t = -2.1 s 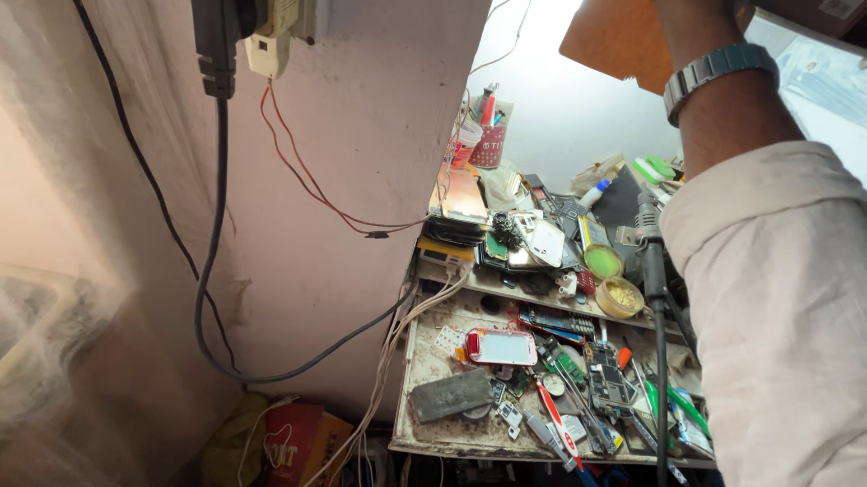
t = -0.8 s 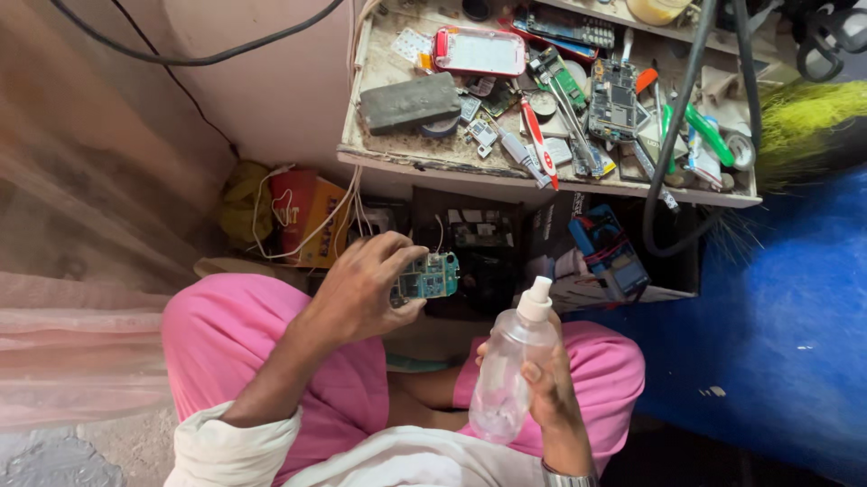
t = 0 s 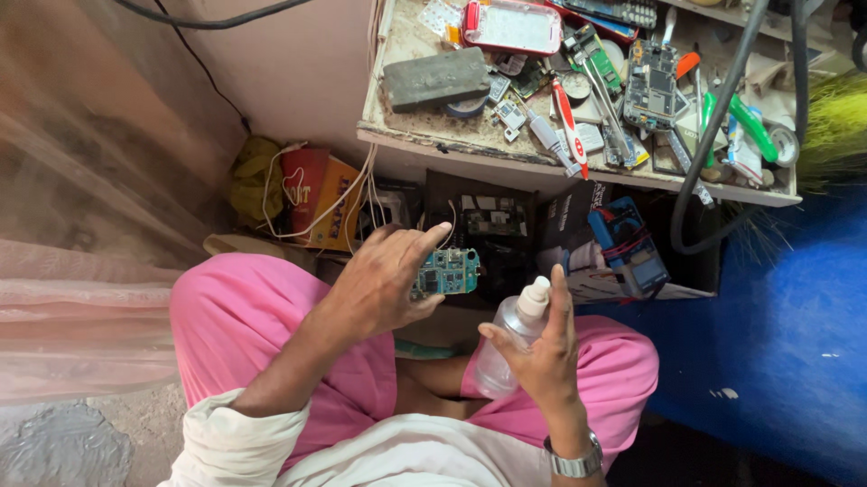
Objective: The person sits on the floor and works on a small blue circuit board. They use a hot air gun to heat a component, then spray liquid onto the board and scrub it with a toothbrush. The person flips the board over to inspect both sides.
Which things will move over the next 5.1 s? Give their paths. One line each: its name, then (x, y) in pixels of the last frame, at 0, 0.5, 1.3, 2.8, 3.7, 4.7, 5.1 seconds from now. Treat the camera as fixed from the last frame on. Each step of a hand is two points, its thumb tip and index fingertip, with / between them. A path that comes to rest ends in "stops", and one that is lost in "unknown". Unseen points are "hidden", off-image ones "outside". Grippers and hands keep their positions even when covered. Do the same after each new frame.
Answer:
blue circuit board: (444, 273) (445, 270) (448, 270) (445, 276) (447, 271) (443, 279) (448, 255)
clear spray bottle: (513, 338) (495, 311) (487, 318) (479, 310) (489, 315) (614, 211) (726, 117)
left hand: (438, 296)/(445, 222) (438, 299)/(446, 219) (435, 300)/(449, 222) (436, 309)/(448, 225) (436, 302)/(443, 221) (441, 303)/(430, 220) (440, 282)/(435, 203)
right hand: (484, 329)/(551, 272) (464, 306)/(493, 255) (459, 307)/(481, 253) (457, 304)/(465, 248) (464, 306)/(477, 251) (585, 207)/(587, 155) outside

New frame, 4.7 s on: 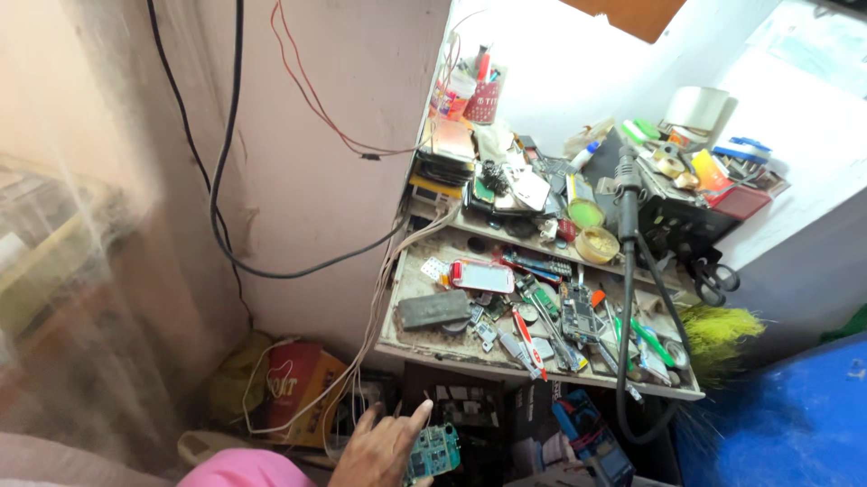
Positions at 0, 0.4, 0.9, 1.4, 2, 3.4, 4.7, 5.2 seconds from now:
blue circuit board: (432, 452) (433, 428) hidden hidden (432, 435) (432, 432) (439, 440) (435, 435)
clear spray bottle: (557, 388) (603, 334) hidden hidden hidden hidden hidden hidden
red and white toothbrush: (527, 341) (527, 341) (527, 341) (527, 341) (527, 341) (525, 318) (473, 455) (472, 447)
left hand: (428, 478)/(422, 397) (425, 457)/(423, 382) (422, 418)/(436, 375) (429, 412)/(435, 358) (426, 462)/(424, 407) (430, 454)/(423, 408) (439, 468)/(426, 382) (436, 465)/(422, 380)
right hand: (539, 385)/(535, 347) (614, 259)/(599, 239) outside outside (586, 284)/(591, 275) (524, 324)/(539, 325) outside/(489, 472) outside/(487, 462)

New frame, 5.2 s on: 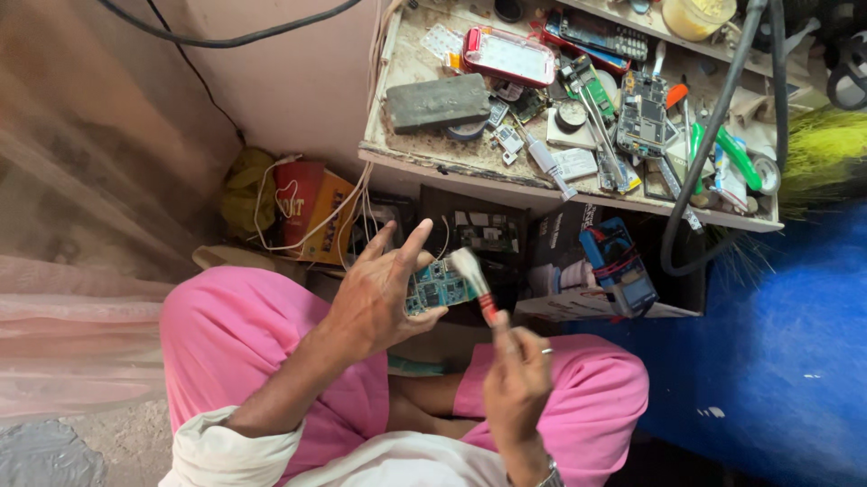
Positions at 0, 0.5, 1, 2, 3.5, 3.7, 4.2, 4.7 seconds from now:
blue circuit board: (438, 285) (436, 278) (437, 278) (438, 277) (426, 268) (426, 270) (462, 278) (444, 301)
red and white toothbrush: (484, 299) (490, 301) (491, 321) (484, 285) (485, 311) (483, 279) (548, 309) (507, 285)
left hand: (440, 314)/(422, 222) (437, 308)/(417, 216) (438, 304)/(422, 215) (438, 304)/(420, 217) (429, 296)/(407, 212) (430, 296)/(406, 212) (443, 302)/(452, 251) (426, 278)/(475, 290)
right hand: (504, 347)/(499, 316) (508, 353)/(508, 327) (509, 352)/(508, 325) (489, 333)/(486, 305) (498, 346)/(500, 322) (497, 327)/(499, 304) (546, 356)/(553, 330) (531, 317)/(534, 293)

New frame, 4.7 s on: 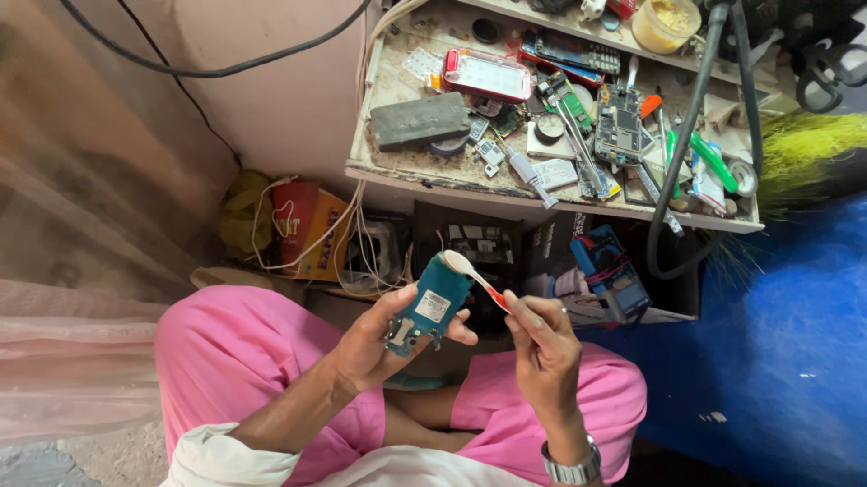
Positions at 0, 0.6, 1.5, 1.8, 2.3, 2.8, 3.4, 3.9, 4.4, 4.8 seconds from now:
blue circuit board: (428, 306) (424, 302) (418, 278) (418, 275) (413, 276) (413, 276) (410, 274) (404, 269) (409, 274) (457, 321)
red and white toothbrush: (489, 288) (489, 294) (481, 312) (483, 304) (480, 309) (477, 303) (491, 303) (516, 305) (472, 303) (566, 314)
left hand: (410, 285)/(458, 294) (408, 284)/(452, 290) (392, 264)/(441, 266) (391, 265)/(435, 256) (381, 262)/(433, 263) (384, 262)/(432, 267) (381, 260)/(430, 261) (373, 257)/(434, 266) (374, 270)/(428, 251) (444, 355)/(435, 265)
right hand: (514, 319)/(515, 295) (512, 314)/(508, 292) (511, 336)/(507, 313) (518, 327)/(512, 306) (504, 324)/(498, 304) (507, 314)/(496, 295) (521, 315)/(515, 298) (536, 323)/(534, 305) (515, 315)/(511, 297) (537, 338)/(525, 322)

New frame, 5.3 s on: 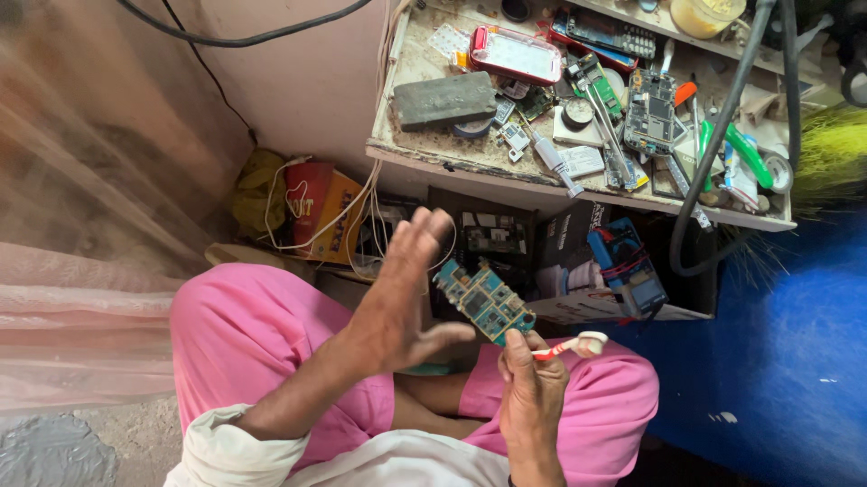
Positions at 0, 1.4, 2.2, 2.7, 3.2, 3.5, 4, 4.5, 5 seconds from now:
blue circuit board: (485, 302) (426, 272) (417, 264) (419, 265) (428, 270) stops
red and white toothbrush: (562, 348) (699, 258) (693, 159) (675, 163) stops
left hand: (463, 330)/(430, 238) (407, 259)/(402, 212) (416, 264)/(398, 213) (419, 263)/(398, 215) (428, 270)/(406, 223) (432, 274)/(411, 222) stops
right hand: (512, 339)/(506, 345) (645, 298)/(643, 276) (704, 229)/(715, 205) (585, 266)/(590, 256) (462, 312)/(450, 317) (465, 317)/(453, 323) (466, 319)/(454, 326) (465, 319)/(453, 326) (457, 321)/(457, 323)

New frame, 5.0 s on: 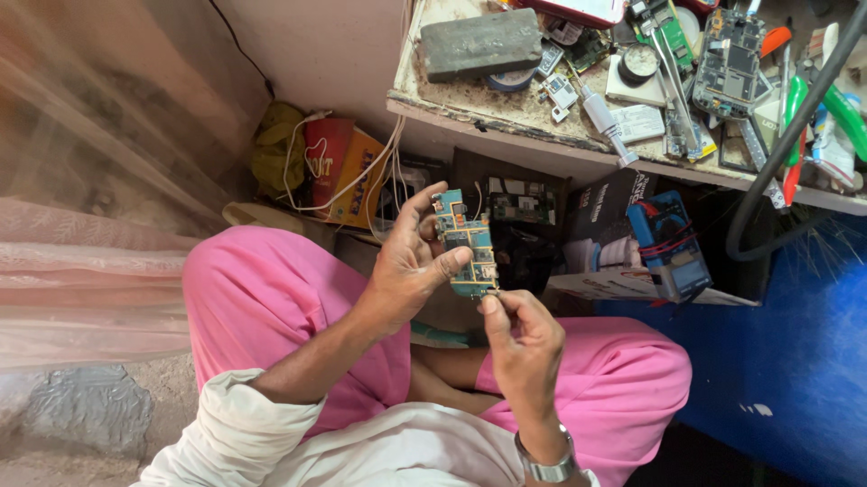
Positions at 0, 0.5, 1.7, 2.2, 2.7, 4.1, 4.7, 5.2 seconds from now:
blue circuit board: (466, 245) (431, 253) (437, 262) stops
metal tweezers: (677, 89) (677, 89) (677, 89) (677, 89) (701, 77) (442, 251) (434, 261) (433, 263)
left hand: (466, 253)/(445, 184) (397, 203)/(464, 190) (387, 201)/(485, 208) (404, 207)/(468, 190) (405, 204)/(467, 198) (399, 208)/(460, 203) stops
right hand: (489, 300)/(488, 301) (449, 313)/(461, 302) (460, 314)/(469, 306) (594, 239)/(602, 250) (712, 133)/(717, 133) (446, 264)/(453, 255) (442, 269)/(450, 259) (442, 272)/(449, 262)

